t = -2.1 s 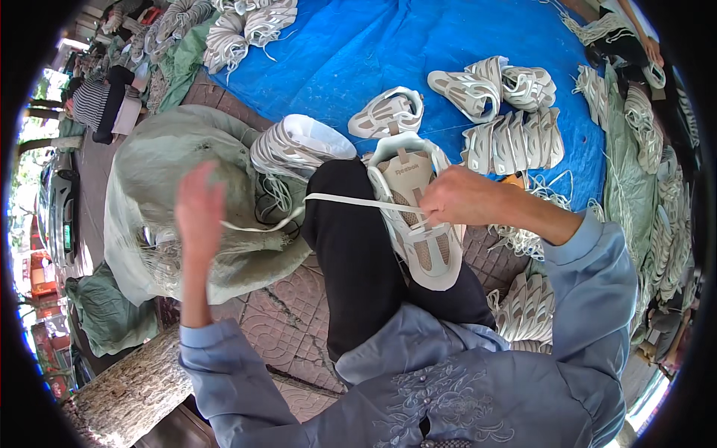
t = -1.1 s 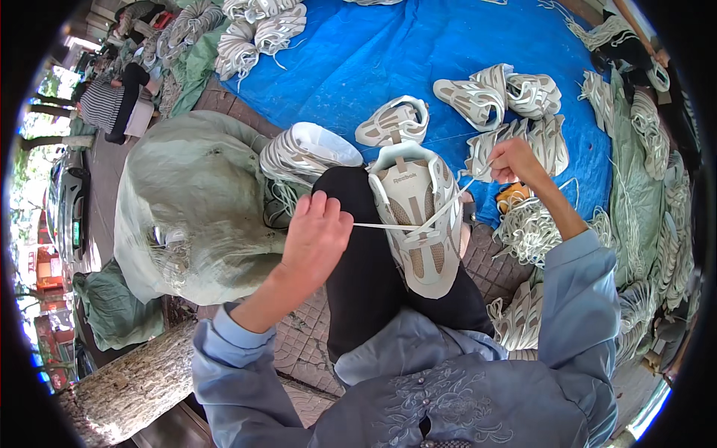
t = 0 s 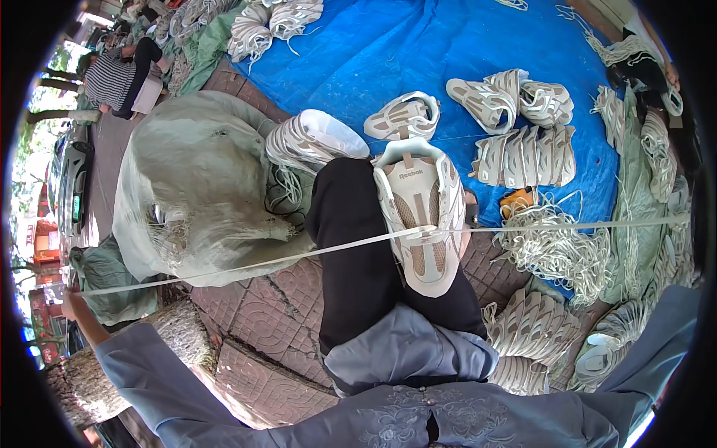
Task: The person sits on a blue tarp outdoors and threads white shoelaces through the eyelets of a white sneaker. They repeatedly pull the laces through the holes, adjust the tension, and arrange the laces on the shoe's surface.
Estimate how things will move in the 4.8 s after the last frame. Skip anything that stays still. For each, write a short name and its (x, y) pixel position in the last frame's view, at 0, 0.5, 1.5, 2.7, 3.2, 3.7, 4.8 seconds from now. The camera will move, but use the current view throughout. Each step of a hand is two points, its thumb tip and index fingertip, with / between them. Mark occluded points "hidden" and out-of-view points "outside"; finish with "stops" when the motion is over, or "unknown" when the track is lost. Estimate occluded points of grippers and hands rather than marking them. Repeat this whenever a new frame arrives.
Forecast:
flat white shoelace: (423, 230) (426, 213) (405, 237) (404, 239) (406, 238) (405, 236) (399, 233)
left hand: (65, 280)/(67, 286) (108, 249)/(112, 240) (389, 236)/(391, 235) (391, 236)/(391, 234) (394, 236)/(395, 235) (393, 233)/(393, 233) (384, 241)/(382, 236)

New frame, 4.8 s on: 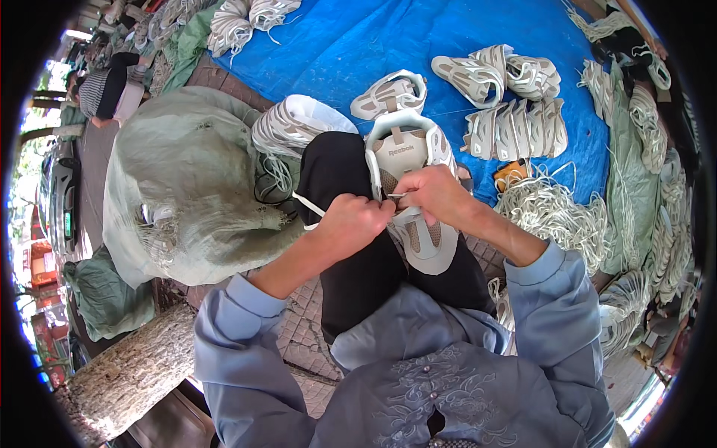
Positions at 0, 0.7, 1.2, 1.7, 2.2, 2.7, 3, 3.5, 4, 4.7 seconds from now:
flat white shoelace: (398, 207) (405, 204) (400, 208) (411, 201) (429, 202) (426, 196) (431, 203) (432, 203) (429, 197) (390, 212)
left hand: (382, 217)/(379, 212) (399, 209)/(388, 205) (380, 215)/(380, 215) (397, 210)/(387, 209) (424, 185)/(427, 189) (430, 195)/(426, 200) (429, 172)/(421, 184) (437, 180)/(431, 193) (426, 182)/(424, 183) (380, 125)/(391, 119)
right hand: (405, 206)/(402, 204) (411, 197)/(416, 190) (406, 208)/(409, 201) (416, 192)/(426, 182) (443, 204)/(441, 197) (436, 206)/(440, 204) (453, 204)/(451, 199) (441, 201)/(445, 198) (443, 193)/(444, 174) (396, 211)/(396, 199)

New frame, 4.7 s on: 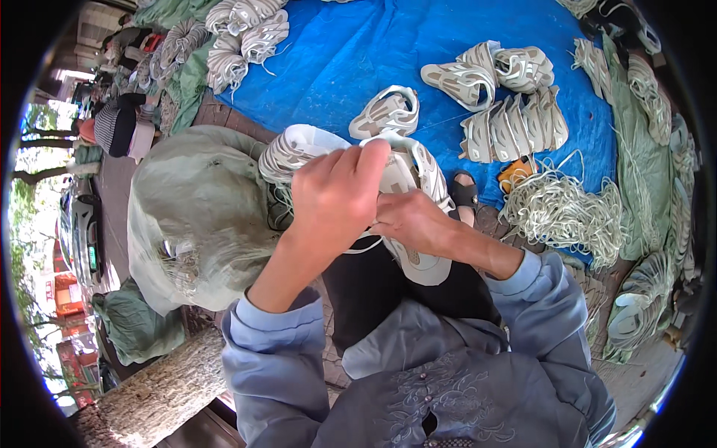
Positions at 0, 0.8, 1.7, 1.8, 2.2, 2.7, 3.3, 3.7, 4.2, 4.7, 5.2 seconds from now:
flat white shoelace: (373, 236) (364, 204) (407, 209) (406, 211) (403, 215) (410, 211) (406, 209) (406, 203) (409, 204) (408, 205) (411, 210)
left hand: (348, 159)/(357, 152) (215, 145)/(216, 147) (296, 221)/(292, 211) (366, 242)/(355, 237) (362, 226)/(364, 227) (398, 233)/(399, 220) (375, 228)/(382, 215) (375, 217)/(379, 210) (387, 216)/(386, 209) (381, 217)/(383, 203) (385, 203)/(385, 199)
right hand: (385, 232)/(383, 221) (386, 209)/(386, 207) (481, 163)/(467, 143) (441, 204)/(428, 192) (423, 197)/(416, 195) (418, 198)/(411, 195) (422, 187)/(413, 188) (494, 119)/(489, 114) (474, 132)/(470, 131) (473, 99)/(471, 99) (447, 208)/(448, 207)

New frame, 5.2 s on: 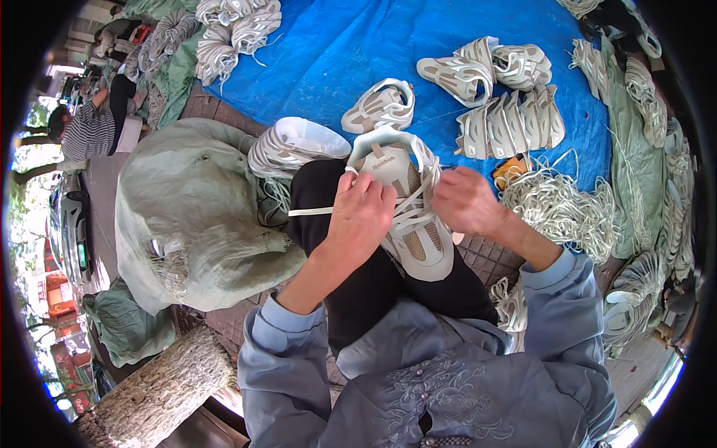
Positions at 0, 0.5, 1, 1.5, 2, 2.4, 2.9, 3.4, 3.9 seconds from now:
left hand: (382, 202)/(383, 199) (376, 197)/(384, 192) (378, 197)/(384, 193) (377, 194)/(384, 190) (316, 216)/(320, 203) (291, 240)/(293, 238) (255, 211)/(251, 215) (321, 196)/(337, 187) (275, 149)/(302, 142)
right hand: (446, 208)/(447, 207) (447, 211)/(444, 206) (438, 213)/(437, 210) (431, 215)/(422, 194) (430, 202)/(435, 201) (436, 194)/(431, 185) (453, 188)/(440, 171) (466, 166)/(454, 149) (554, 91)/(541, 75)

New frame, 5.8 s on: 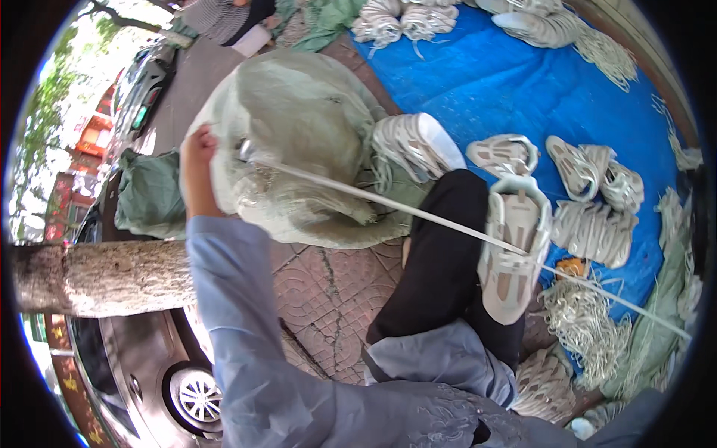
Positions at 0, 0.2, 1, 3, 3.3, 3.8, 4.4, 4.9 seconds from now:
white and beige sneaker upper: (514, 248) (514, 248) (514, 248) (509, 248) (507, 250) (505, 249) (501, 247) (498, 246)
flat white shoelace: (515, 252) (526, 253) (503, 248) (495, 257) (492, 261) (499, 265) (514, 261) (513, 259)
left hand: (201, 125)/(202, 122) (163, 145)/(164, 144) (459, 209)/(471, 211) (482, 250)/(486, 248) (483, 257)/(489, 251) (486, 250)/(483, 249) (517, 242)/(514, 241) (516, 245)/(517, 247)

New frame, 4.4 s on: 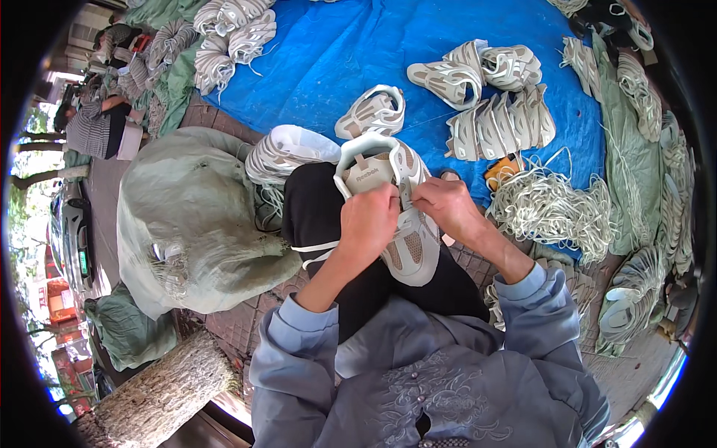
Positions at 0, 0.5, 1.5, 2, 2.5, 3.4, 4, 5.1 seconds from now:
flat white shoelace: (403, 217) (403, 216) (375, 214) (383, 204) (393, 211) (397, 213) (390, 212) (392, 209)
left hand: (394, 198)/(393, 198) (397, 201)/(401, 200) (193, 219)/(194, 213) (148, 235)/(149, 228) (367, 239)/(377, 224) (367, 227)/(365, 221) (365, 209)/(366, 204) (319, 199)/(323, 194)
right hand: (420, 201)/(422, 199) (418, 203)/(422, 199) (451, 128)/(443, 125) (616, 66)/(620, 80) (539, 79)/(539, 84) (634, 63)/(633, 59) (435, 218)/(423, 213) (443, 188)/(438, 167)

